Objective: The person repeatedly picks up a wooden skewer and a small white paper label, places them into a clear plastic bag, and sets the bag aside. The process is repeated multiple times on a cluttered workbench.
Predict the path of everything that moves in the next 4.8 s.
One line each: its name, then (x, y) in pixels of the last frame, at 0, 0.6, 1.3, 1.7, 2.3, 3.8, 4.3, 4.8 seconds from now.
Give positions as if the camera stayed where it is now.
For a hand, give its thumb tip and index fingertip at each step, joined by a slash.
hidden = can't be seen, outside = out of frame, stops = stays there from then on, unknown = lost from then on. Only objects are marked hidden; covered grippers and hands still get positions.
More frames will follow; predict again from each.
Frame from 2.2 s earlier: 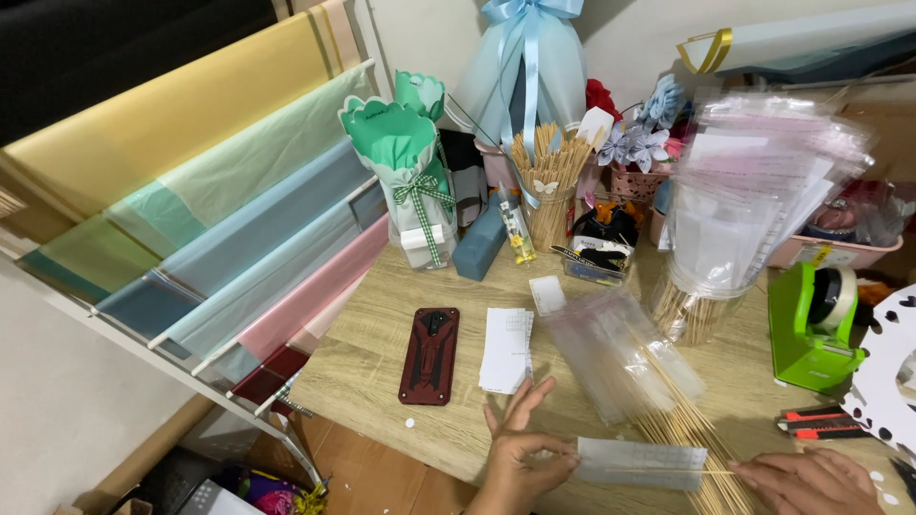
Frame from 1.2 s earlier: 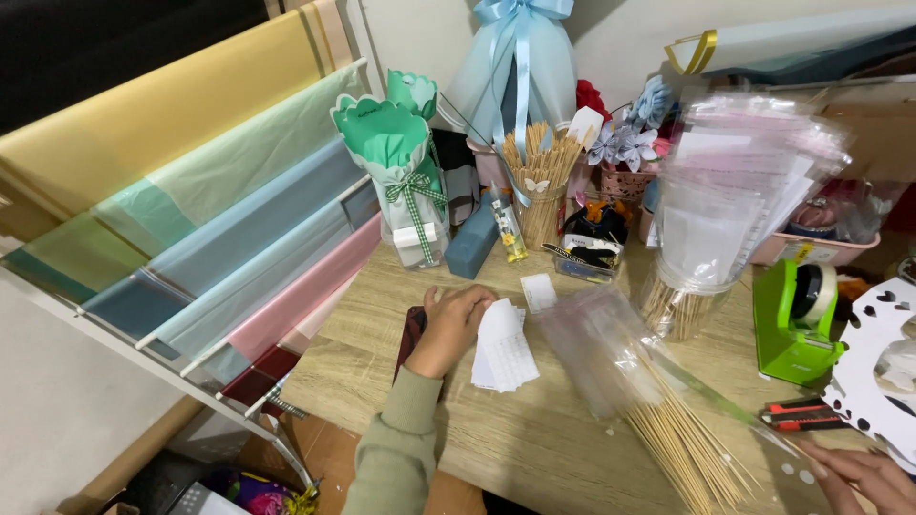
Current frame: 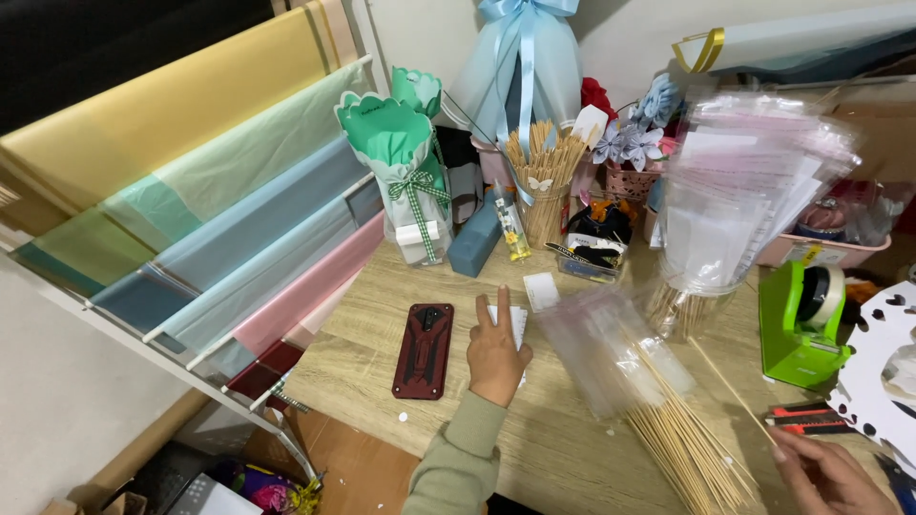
clear plastic sleeve on a wooden skewer: (723, 381) (669, 367) hidden hidden hidden hidden hidden hidden
white paper label: hidden hidden hidden hidden hidden hidden (708, 244) (752, 230)
clear plastic sleeve on a wooden skewer: hidden hidden hidden hidden hidden hidden (709, 237) (756, 222)
left hand: (523, 347)/(502, 290) (534, 341)/(495, 290) (536, 237)/(508, 236) (528, 236)/(491, 225) (538, 245)/(502, 235) (500, 331)/(508, 324) (496, 332)/(505, 328) (493, 334)/(501, 328)
right hand: (774, 449)/(772, 426) (719, 421)/(715, 394) (722, 419)/(717, 411) (714, 422)/(711, 409) (720, 423)/(717, 411) (747, 325)/(779, 300) (727, 271)/(737, 270) (785, 249)/(792, 244)

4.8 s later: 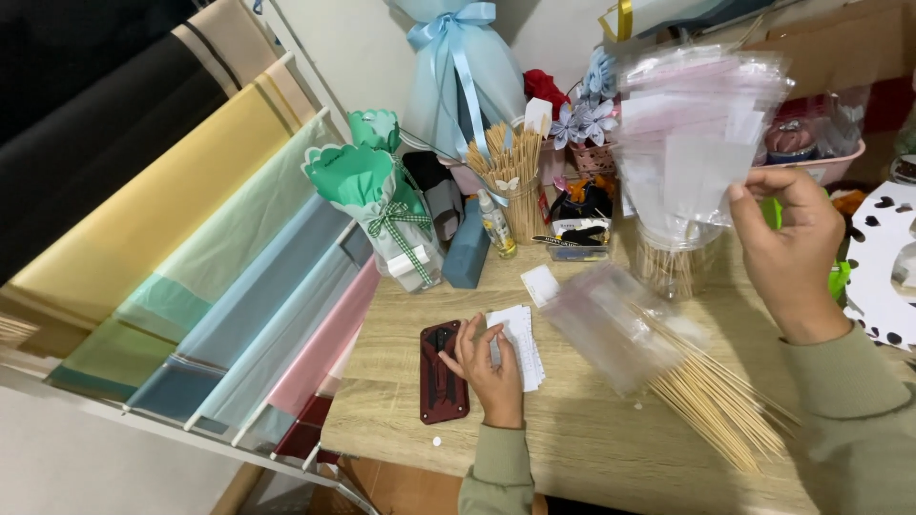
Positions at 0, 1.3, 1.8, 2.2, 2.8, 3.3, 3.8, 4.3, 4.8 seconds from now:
white paper label: (704, 177) (662, 394) (672, 402) (677, 412) (667, 423) (646, 432) (614, 411) (505, 361) (513, 343)
clear plastic sleeve on a wooden skewer: (706, 169) (654, 394) (667, 402) (674, 414) (667, 424) (676, 427) (702, 409) (768, 381) (802, 386)
left hand: (501, 337)/(507, 329) (598, 399)/(585, 358) (579, 397)/(590, 384) (596, 416)/(558, 377) (600, 435)/(599, 426) (604, 437)/(602, 438) (559, 416)/(556, 417) (455, 341)/(462, 332) (487, 299)/(508, 307)
right hand: (739, 187)/(745, 180) (731, 434)/(721, 344) (792, 406)/(758, 388) (796, 411)/(763, 392) (785, 420)/(745, 400) (788, 422)/(753, 406) (813, 413)/(790, 395) (872, 397)/(851, 381) (895, 408)/(878, 383)

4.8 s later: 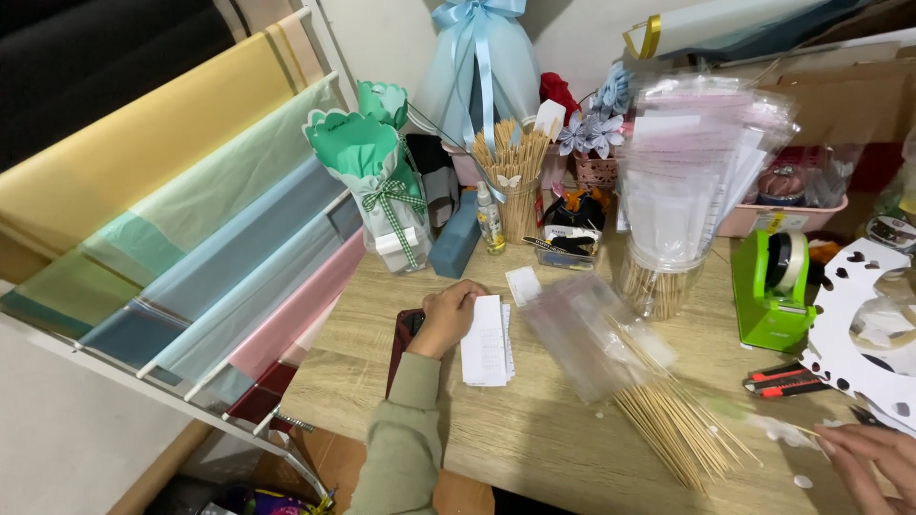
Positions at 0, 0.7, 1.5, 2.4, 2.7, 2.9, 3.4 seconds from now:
clear plastic sleeve on a wooden skewer: (751, 419) (771, 402) (644, 355) hidden hidden hidden hidden
white paper label: hidden hidden hidden (664, 220) (675, 213) (776, 204) (650, 391)
clear plastic sleeve on a wooden skewer: hidden hidden hidden (665, 211) (682, 207) (784, 199) (635, 396)
left hand: (467, 292)/(486, 303) (517, 331)/(468, 292) (511, 333)/(470, 295) (478, 322)/(467, 304) (479, 323)/(472, 307) (479, 326)/(475, 309) (579, 389)/(602, 364)
right hand: (832, 450)/(820, 426) (816, 447)/(808, 421) (687, 405)/(680, 383) (667, 240)/(684, 255) (714, 225)/(720, 249) (782, 216)/(793, 263) (661, 403)/(638, 394)

